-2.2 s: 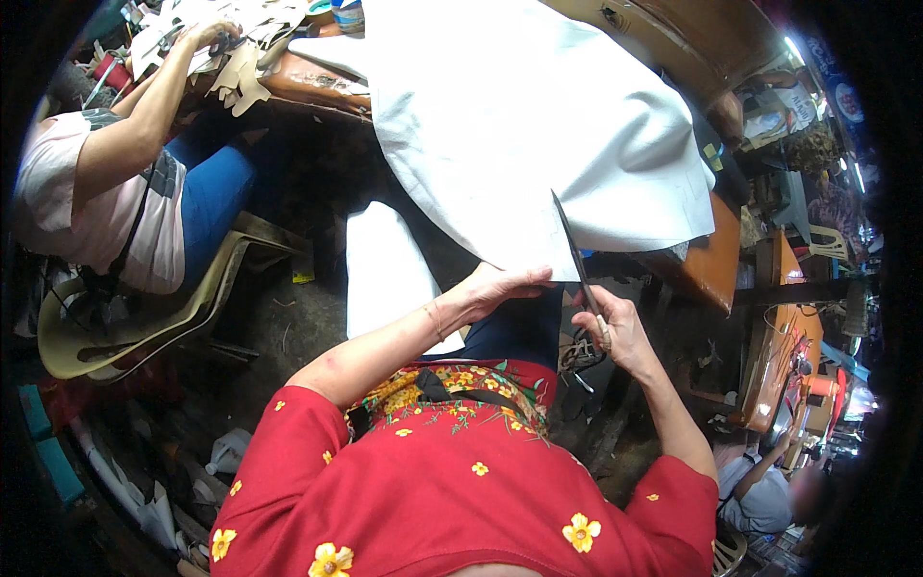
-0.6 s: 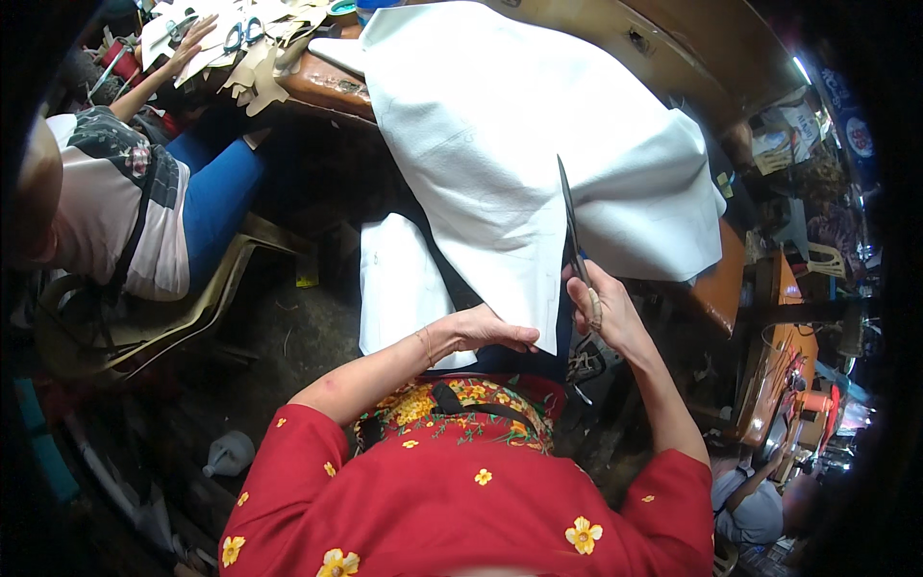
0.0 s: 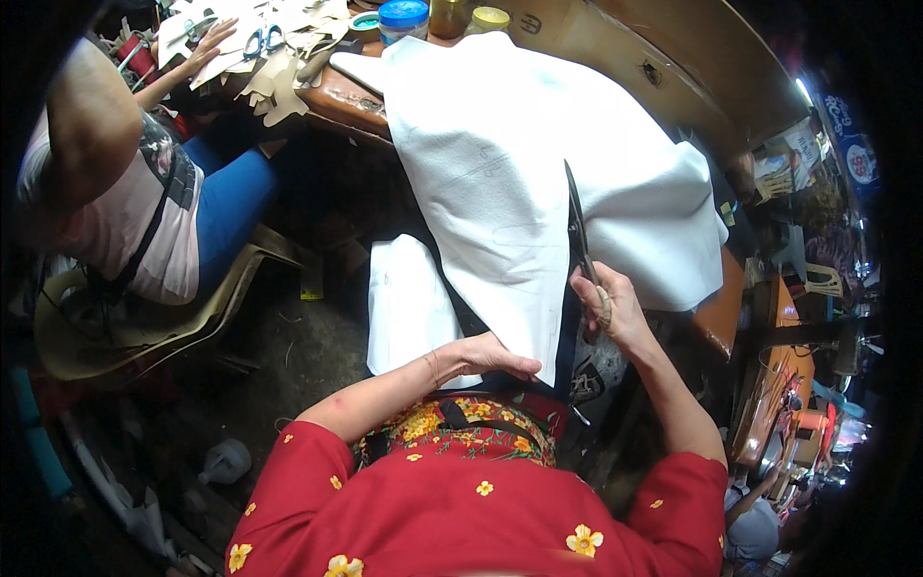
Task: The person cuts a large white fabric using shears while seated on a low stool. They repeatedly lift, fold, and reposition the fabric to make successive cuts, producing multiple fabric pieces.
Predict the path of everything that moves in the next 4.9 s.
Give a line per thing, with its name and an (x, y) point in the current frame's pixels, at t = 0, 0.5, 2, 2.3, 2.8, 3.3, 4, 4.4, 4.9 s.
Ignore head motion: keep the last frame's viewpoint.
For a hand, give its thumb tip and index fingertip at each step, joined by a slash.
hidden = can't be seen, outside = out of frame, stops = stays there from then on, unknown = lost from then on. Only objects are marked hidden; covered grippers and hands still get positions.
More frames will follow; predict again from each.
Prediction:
large metal shears: (584, 248) (583, 230) (571, 170) (562, 160) (554, 159) (526, 144) (498, 113) (501, 112) (588, 75)
large white fabric sheet: (551, 156) (549, 146) (569, 123) (567, 124) (569, 123) (572, 127) (537, 136) stops
long white fabric piece: hidden hidden hidden hidden hidden hidden (463, 221) (467, 287) (449, 348)
left hand: (537, 367)/(538, 359) (536, 383)/(538, 376) (526, 394)/(522, 400) (525, 389)/(525, 388) (528, 400)/(519, 406) (530, 402)/(519, 408) (532, 398)/(519, 404) (498, 368)/(477, 372) (462, 365)/(452, 365)
right hand: (572, 274)/(577, 288) (575, 248)/(579, 273) (565, 197)/(586, 211) (561, 193)/(583, 202) (548, 182)/(565, 202) (528, 154)/(541, 184) (506, 134)/(536, 149) (512, 128)/(522, 142) (616, 94)/(571, 105)

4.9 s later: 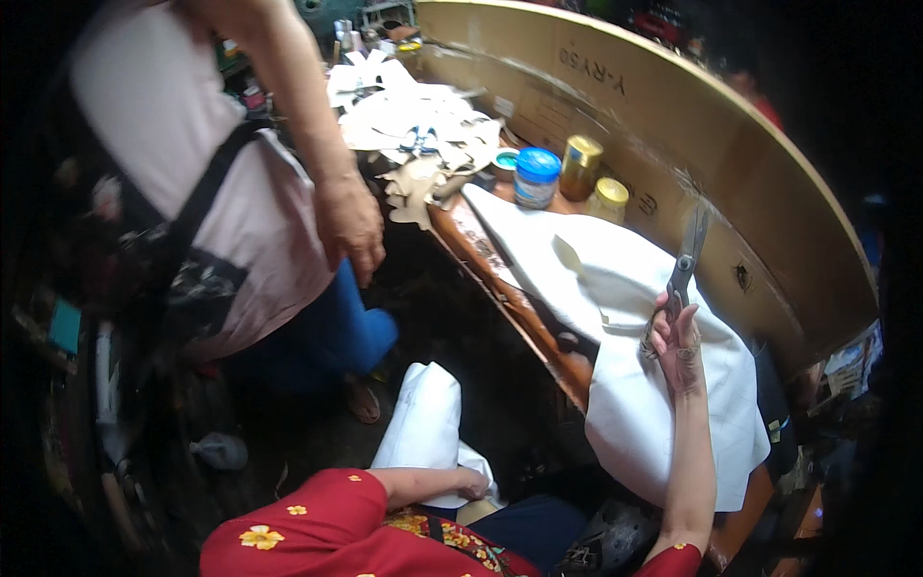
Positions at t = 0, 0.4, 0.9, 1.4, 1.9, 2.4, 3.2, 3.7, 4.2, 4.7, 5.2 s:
large metal shears: (681, 277) (685, 301) (680, 302) (681, 288) (679, 284) (680, 285) (783, 395) (769, 427) (768, 449) (781, 454) (760, 455)
large white fabric sheet: (635, 332) (635, 332) (635, 332) (635, 332) (635, 332) (635, 332) (635, 332) (635, 332) (679, 357) (680, 360) (666, 354)
long white fabric piece: (477, 473) (483, 486) (499, 453) (537, 360) (544, 322) (423, 361) (567, 362) stops
left hand: (480, 493)/(471, 489) (475, 501)/(466, 502) (503, 437)/(494, 438) (515, 365)/(513, 375) (455, 254)/(458, 257) (343, 369)/(339, 367) (604, 297)/(593, 269) (610, 295)/(603, 243) (617, 316)/(607, 254) (542, 475)/(607, 442) (644, 407)/(646, 390)
right hand: (698, 302)/(658, 302) (706, 340)/(653, 341) (699, 342)/(648, 342) (695, 324)/(653, 318) (693, 321)/(654, 314) (694, 322)/(655, 312) (758, 407)/(775, 392) (746, 438)/(761, 431) (745, 456)/(761, 453) (758, 463)/(775, 460) (738, 471)/(758, 465)

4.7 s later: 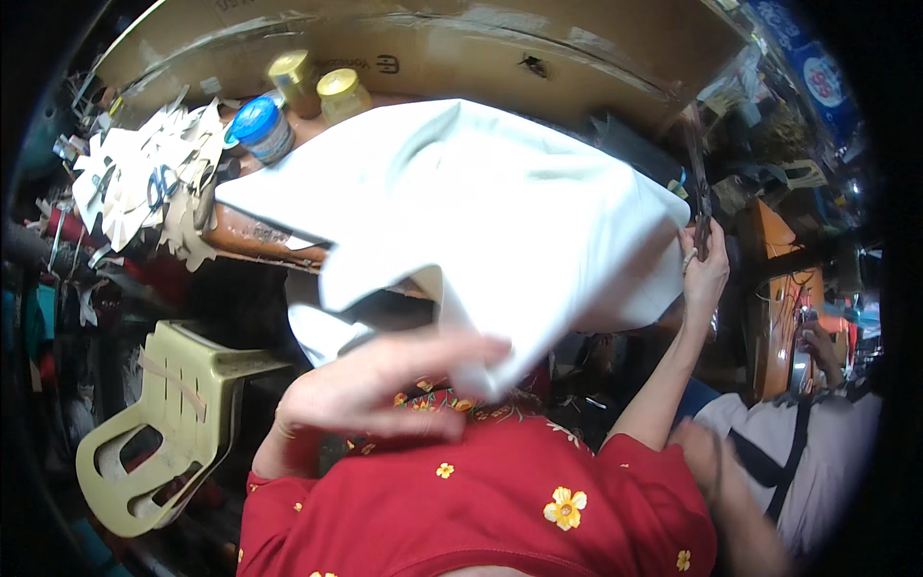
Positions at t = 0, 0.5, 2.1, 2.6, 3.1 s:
large metal shears: (702, 209) (679, 220) hidden (684, 243) (691, 274)
left hand: (443, 415)/(477, 344) (504, 266)/(498, 245) (502, 290)/(579, 188) (415, 494)/(503, 417) outside
right hand: (682, 230)/(700, 217) (666, 247)/(684, 229) (723, 219)/(726, 194) (673, 286)/(673, 268) (678, 324)/(674, 305)

